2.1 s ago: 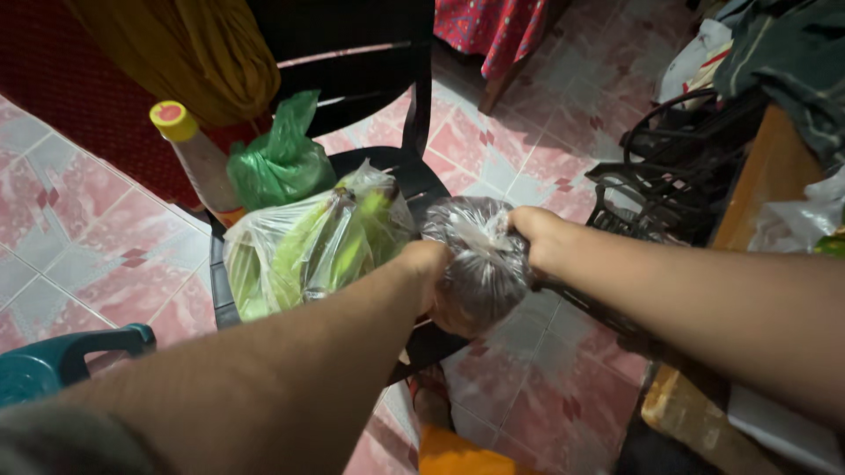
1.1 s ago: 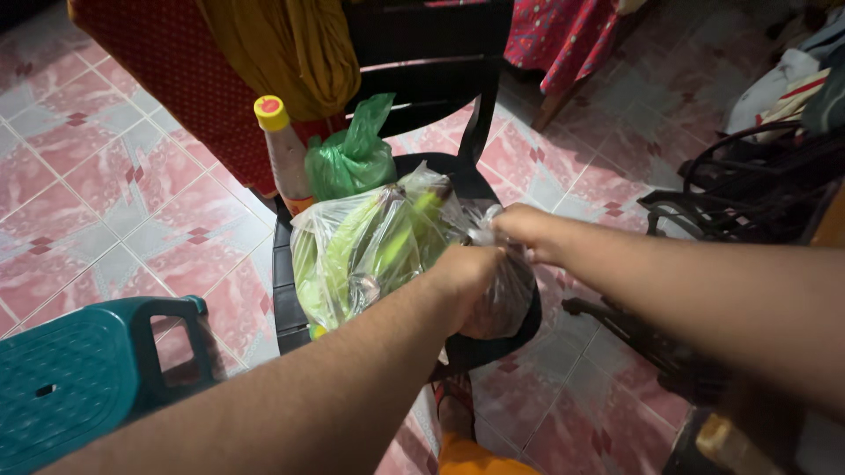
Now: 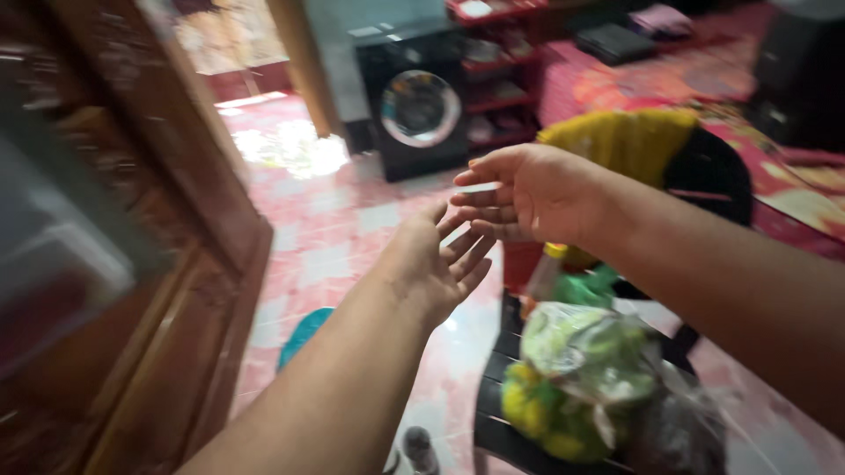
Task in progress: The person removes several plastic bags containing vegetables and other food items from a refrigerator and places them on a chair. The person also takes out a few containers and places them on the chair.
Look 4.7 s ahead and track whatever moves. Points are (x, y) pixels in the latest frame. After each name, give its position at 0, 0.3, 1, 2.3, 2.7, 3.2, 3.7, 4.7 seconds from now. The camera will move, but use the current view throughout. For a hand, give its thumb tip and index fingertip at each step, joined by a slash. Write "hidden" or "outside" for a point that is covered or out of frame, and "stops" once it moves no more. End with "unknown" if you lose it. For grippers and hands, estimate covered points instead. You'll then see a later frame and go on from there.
left hand: (443, 201)/(466, 208) (240, 278)/(277, 282) unknown
right hand: (476, 166)/(463, 183) (284, 230)/(265, 258) unknown

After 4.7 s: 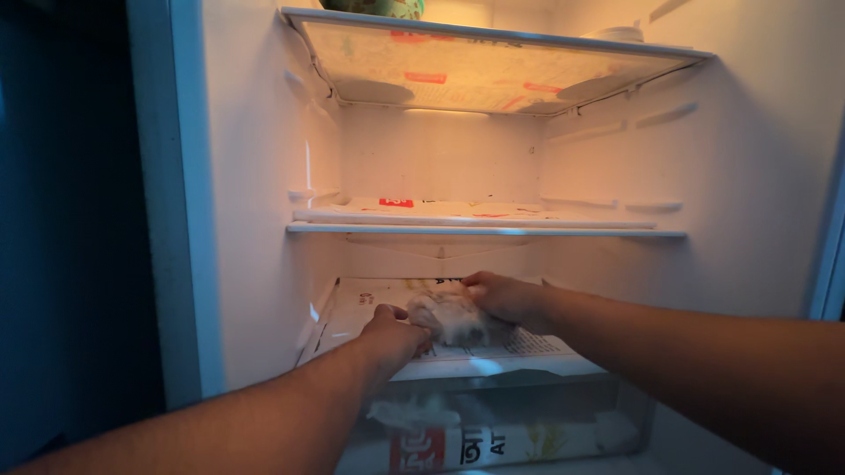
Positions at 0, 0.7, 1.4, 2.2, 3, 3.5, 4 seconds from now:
small whitish plastic bag of food: (456, 318) (455, 324) (553, 345) outside hidden hidden hidden
left hand: (426, 333)/(405, 316) (434, 323)/(423, 297) (595, 293)/(571, 291) unknown
right hand: (462, 293)/(457, 289) (456, 300)/(444, 290) (621, 305)/(586, 310) unknown

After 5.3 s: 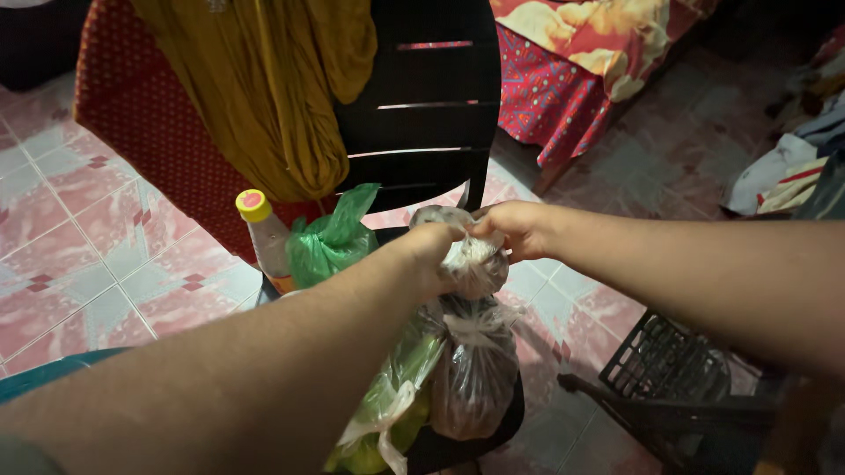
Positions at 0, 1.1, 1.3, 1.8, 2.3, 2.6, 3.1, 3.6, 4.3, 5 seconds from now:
small whitish plastic bag of food: (466, 256) (392, 283) (392, 283) hidden hidden hidden hidden hidden hidden hidden
left hand: (458, 232)/(465, 240) (400, 220)/(400, 234) (366, 212)/(379, 229) unknown
right hand: (474, 233)/(463, 226) (414, 250)/(414, 257) (391, 238)/(391, 247) unknown

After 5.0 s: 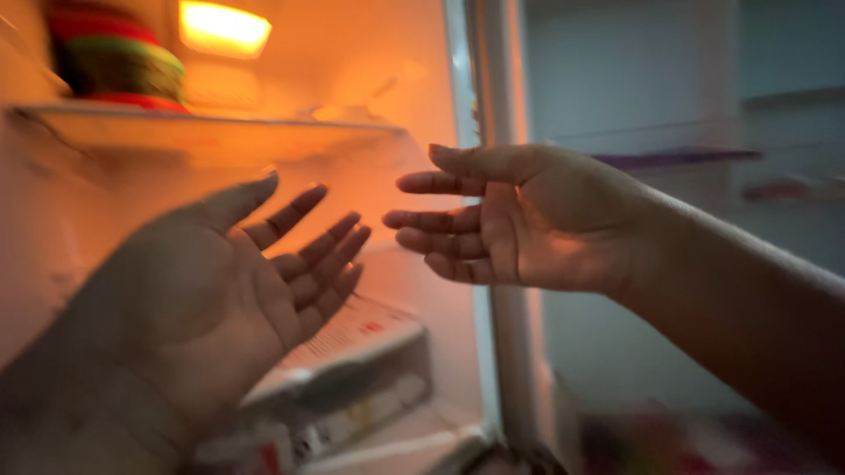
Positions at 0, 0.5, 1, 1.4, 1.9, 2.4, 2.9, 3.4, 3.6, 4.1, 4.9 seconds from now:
white oval ice cream tub with printed lid: (346, 115) (346, 115) (346, 115) (346, 115) (331, 101) (300, 91) (289, 87) (271, 74) (266, 71) (297, 175) (472, 230)
left hand: (269, 183)/(321, 204) (229, 148)/(269, 173) (239, 76)/(231, 64) (243, 129)/(227, 97) (248, 153)/(232, 89) (247, 160)/(229, 86) (249, 163)/(227, 94) (260, 159)/(227, 95) (257, 88)/(240, 98) (246, 154)/(294, 205) (423, 195)/(455, 212)
right hand: (444, 150)/(410, 191) (363, 60)/(354, 84) (315, 14)/(319, 26) (336, 84)/(340, 84) (327, 109)/(329, 99) (295, 91)/(317, 78) (269, 88)/(300, 65) (270, 69)/(297, 52) (274, 62)/(296, 51) (312, 182)/(320, 133) (522, 177)/(500, 212)

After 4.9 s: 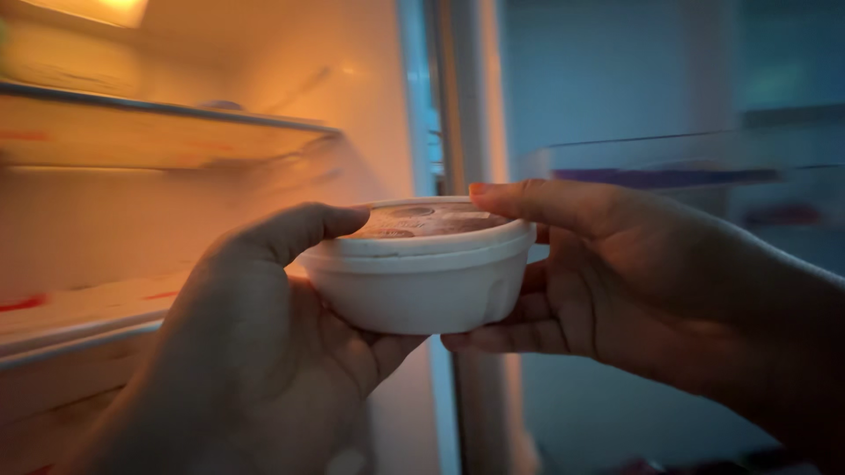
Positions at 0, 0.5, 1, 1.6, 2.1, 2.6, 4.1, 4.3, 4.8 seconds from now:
left hand: (339, 204)/(386, 229) outside unknown

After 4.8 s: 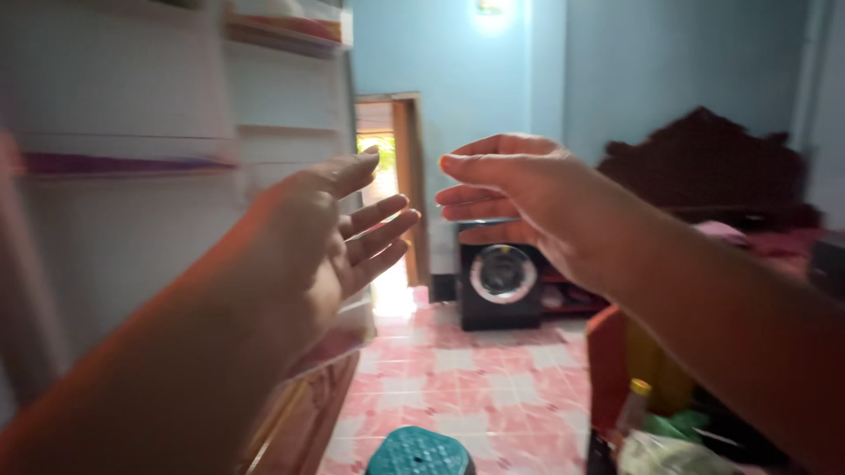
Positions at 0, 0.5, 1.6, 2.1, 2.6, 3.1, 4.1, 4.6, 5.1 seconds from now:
left hand: (359, 159)/(363, 177) outside unknown
right hand: (444, 160)/(447, 170) outside/(53, 149) unknown

